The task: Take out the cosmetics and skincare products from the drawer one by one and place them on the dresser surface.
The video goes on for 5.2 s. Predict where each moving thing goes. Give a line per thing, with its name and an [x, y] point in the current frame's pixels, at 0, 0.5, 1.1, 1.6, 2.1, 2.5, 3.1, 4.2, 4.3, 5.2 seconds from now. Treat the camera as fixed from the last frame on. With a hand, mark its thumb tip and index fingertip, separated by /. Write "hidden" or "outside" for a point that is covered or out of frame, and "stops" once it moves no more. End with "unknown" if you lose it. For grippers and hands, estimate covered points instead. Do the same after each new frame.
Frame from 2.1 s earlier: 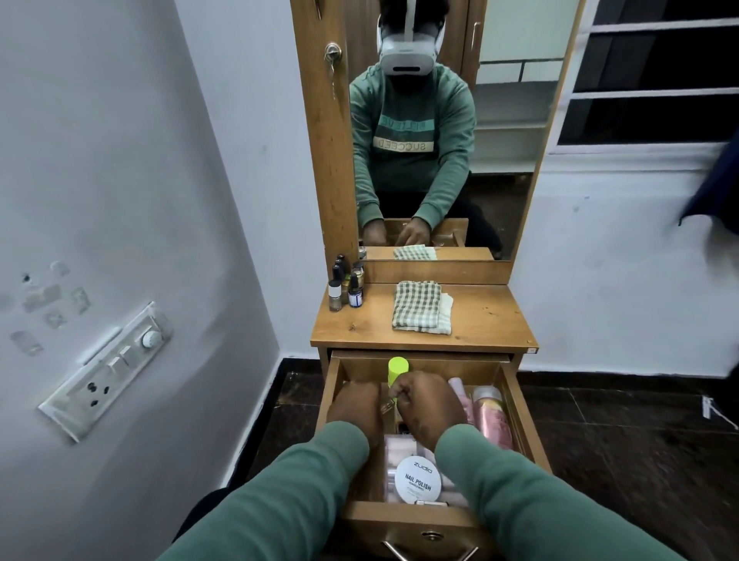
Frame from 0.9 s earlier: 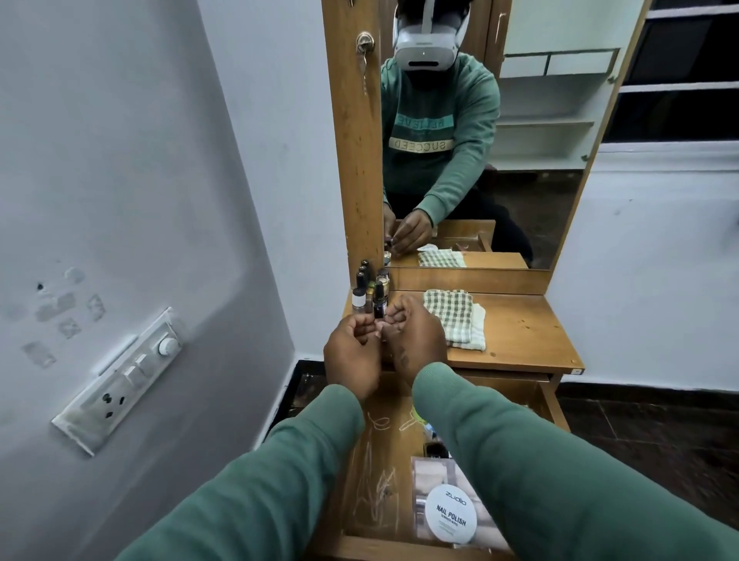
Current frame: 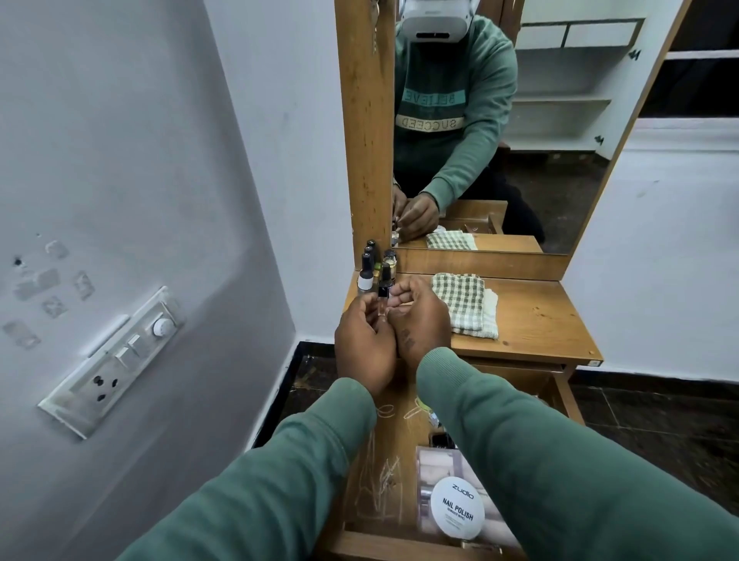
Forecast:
blue tube with dark cap: [441, 422] [441, 422] [441, 422] [453, 419] [444, 418] [441, 420] [441, 386] [377, 314] stops
neon green bottle: [434, 386] [434, 386] [434, 386] [434, 386] [434, 386] [434, 386] [434, 386] [434, 386] [434, 386] [442, 354]
left hand: [383, 314]/[377, 290] [380, 315]/[372, 289] [399, 342]/[406, 337] [449, 430]/[436, 414] [449, 423]/[441, 422] [447, 428]/[436, 422] [423, 399]/[432, 390] [399, 365]/[402, 360] [423, 392]/[426, 385] [435, 369]/[435, 345]
right hand: [392, 310]/[393, 295] [398, 310]/[392, 297] [421, 335]/[412, 332] [485, 408]/[472, 397] [477, 429]/[446, 416] [476, 439]/[447, 431] [467, 391]/[452, 385] [456, 373]/[446, 372] [482, 380]/[472, 377] [435, 374]/[444, 341]

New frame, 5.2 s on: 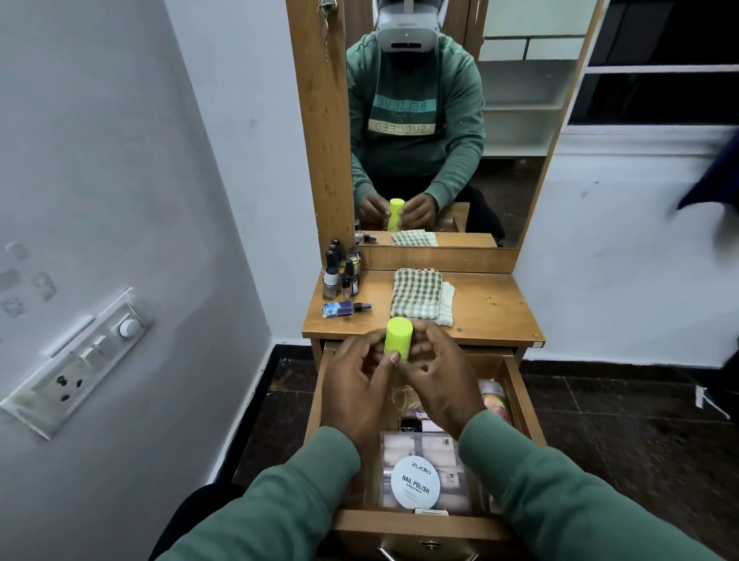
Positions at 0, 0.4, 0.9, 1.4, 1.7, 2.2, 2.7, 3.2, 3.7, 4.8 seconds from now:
neon green bottle: [398, 340] [376, 297] [372, 284] [372, 267] stops
pink tube with red cap: [424, 414] [424, 414] [424, 414] [424, 414] [424, 414] [424, 414] [424, 414] [396, 360] [357, 314] [358, 307]
left hand: [391, 354]/[390, 332] [382, 357]/[363, 309] [379, 354]/[367, 307] [377, 355]/[369, 310] [370, 355]/[382, 332] [415, 420]/[406, 412] [411, 415]/[409, 412] [395, 361]/[398, 345] [343, 344]/[349, 313] [409, 425]/[410, 423]
right hand: [392, 359]/[401, 328] [375, 315]/[383, 282] [379, 301]/[386, 274] [382, 282]/[392, 264] [386, 293]/[389, 290] [445, 404]/[427, 403] [447, 407]/[424, 403] [414, 366]/[406, 344] [371, 310]/[362, 298] [422, 418]/[416, 419]

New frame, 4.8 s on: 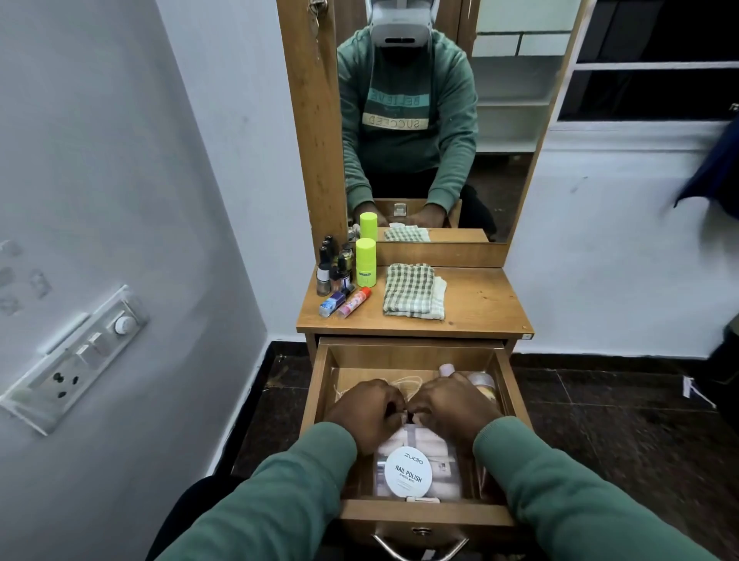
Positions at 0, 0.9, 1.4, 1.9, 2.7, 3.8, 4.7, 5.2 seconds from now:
dark nail polish with white cap: [409, 416] [374, 328] [366, 305] stops
left hand: [403, 417]/[403, 415] [369, 339]/[368, 324] [368, 355]/[363, 311] [380, 361]/[363, 305] [402, 427]/[406, 425] [402, 424]/[399, 426] [397, 417]/[392, 422] [395, 415]/[396, 420]
right hand: [416, 410]/[410, 411] [392, 319]/[380, 307] [377, 299]/[366, 290] [413, 315]/[403, 304] [403, 450]/[410, 426] [396, 476]/[402, 432] [401, 483]/[397, 431] [401, 483]/[397, 435]

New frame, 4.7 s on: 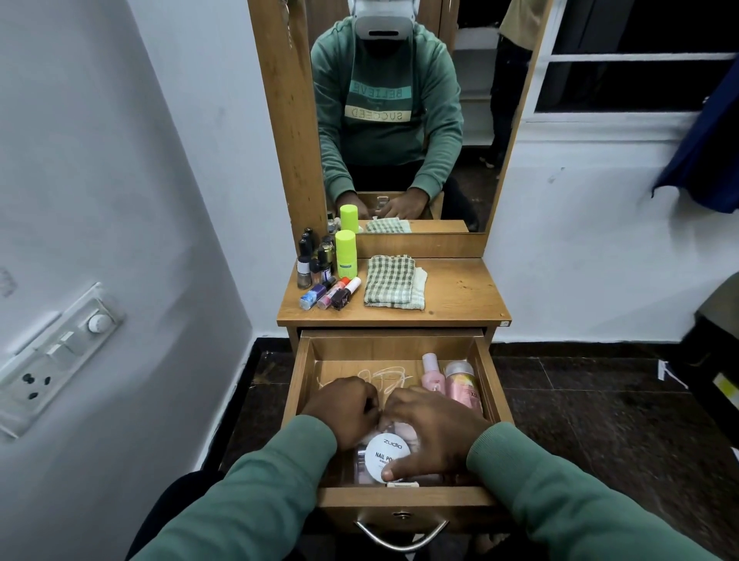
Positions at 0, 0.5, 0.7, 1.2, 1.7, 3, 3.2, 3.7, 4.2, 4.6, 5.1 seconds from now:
clear plastic box of pink items: [401, 451] [401, 451] [401, 451] [401, 451] [401, 451] [401, 451] [401, 451] [401, 442] [399, 444] [388, 437] [384, 436]
round white nail polish wipes jar: [388, 458] [388, 458] [388, 458] [388, 458] [388, 458] [388, 458] [388, 458] [388, 458] [383, 444] [373, 436] [369, 433]
left hand: [378, 406]/[374, 411] [376, 404]/[378, 409] [378, 403]/[379, 406] [379, 406]/[378, 411] [386, 406]/[383, 409] [426, 402]/[439, 397] [407, 423]/[411, 422] [402, 465]/[392, 428] [398, 471]/[380, 417] [388, 468]/[362, 392] [363, 451]/[352, 370]
right hand: [382, 469]/[378, 419] [382, 469]/[378, 423] [382, 468]/[377, 418] [382, 468]/[378, 423] [382, 437]/[387, 414] [441, 394]/[439, 379] [410, 406]/[407, 393] [391, 447]/[388, 414] [379, 441]/[385, 413] [375, 415]/[393, 396] [389, 406]/[394, 393]

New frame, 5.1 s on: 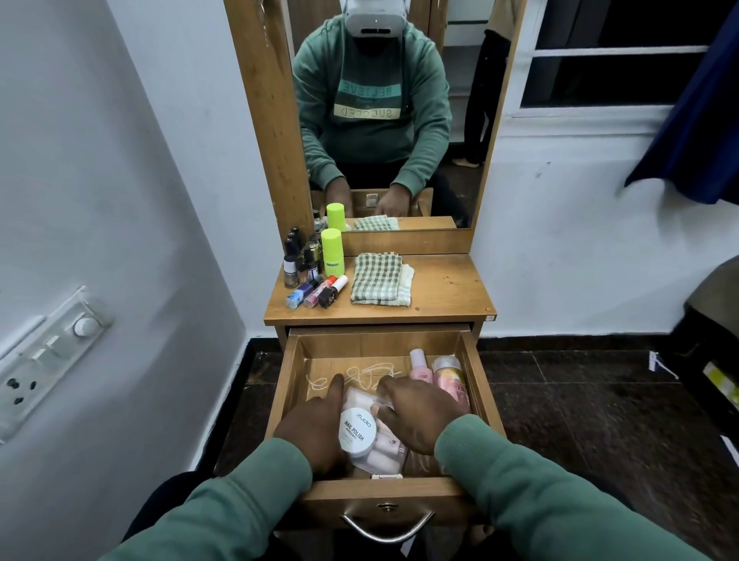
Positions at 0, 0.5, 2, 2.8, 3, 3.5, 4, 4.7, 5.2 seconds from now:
clear plastic box of pink items: [374, 433] [373, 431] [373, 430] [376, 427] [378, 425] [385, 401] [438, 323] [455, 272] [448, 267]
round white nail polish wipes jar: [357, 430] [355, 427] [348, 458] stops
left hand: [351, 448]/[339, 368] [349, 454]/[341, 411] [376, 420]/[345, 424] [358, 407]/[341, 417] [353, 407]/[342, 409] [348, 391]/[356, 381] [396, 350]/[403, 316] [450, 284]/[440, 283] [432, 294]/[438, 267]
right hand: [376, 403]/[381, 390] [381, 407]/[380, 391] [391, 411]/[382, 392] [385, 408]/[379, 379] [392, 399]/[381, 371] [400, 376]/[395, 364] [459, 309]/[462, 296] [471, 265]/[479, 271] [471, 258]/[479, 254]

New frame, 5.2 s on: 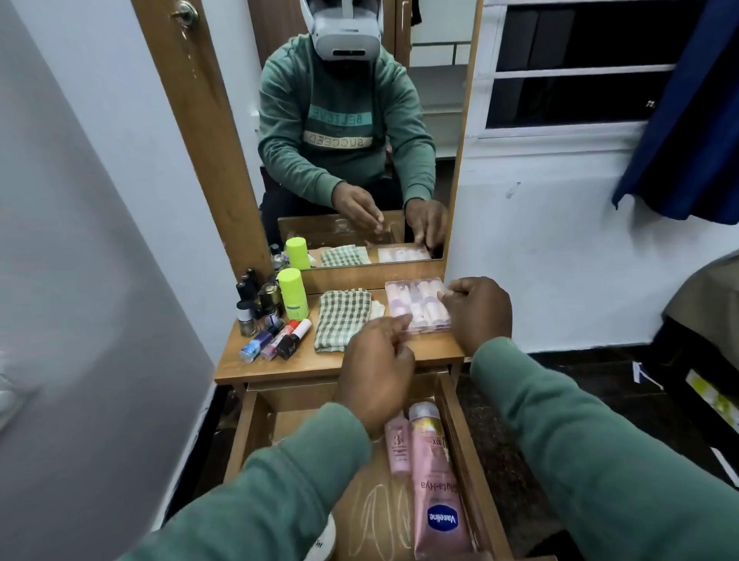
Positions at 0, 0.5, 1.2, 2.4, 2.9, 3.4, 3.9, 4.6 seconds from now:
round white nail polish wipes jar: [322, 538] [312, 530] [319, 521] [417, 292] stops
small pink spray bottle: [398, 442] [398, 442] [398, 442] [398, 442] [398, 442] [398, 442] [392, 430] [380, 425]
left hand: [400, 343]/[405, 310] [302, 551]/[303, 486] [304, 549]/[302, 511] [397, 309]/[399, 276] [399, 326]/[412, 301] [381, 455]/[382, 448] [387, 451]/[388, 444] [388, 431]/[384, 423]
right hand: [443, 294]/[451, 289] [316, 556]/[295, 469] [323, 552]/[311, 511] [419, 311]/[426, 282] [422, 323]/[426, 303] [398, 436]/[397, 417] [395, 446]/[397, 404] [392, 437]/[383, 421]

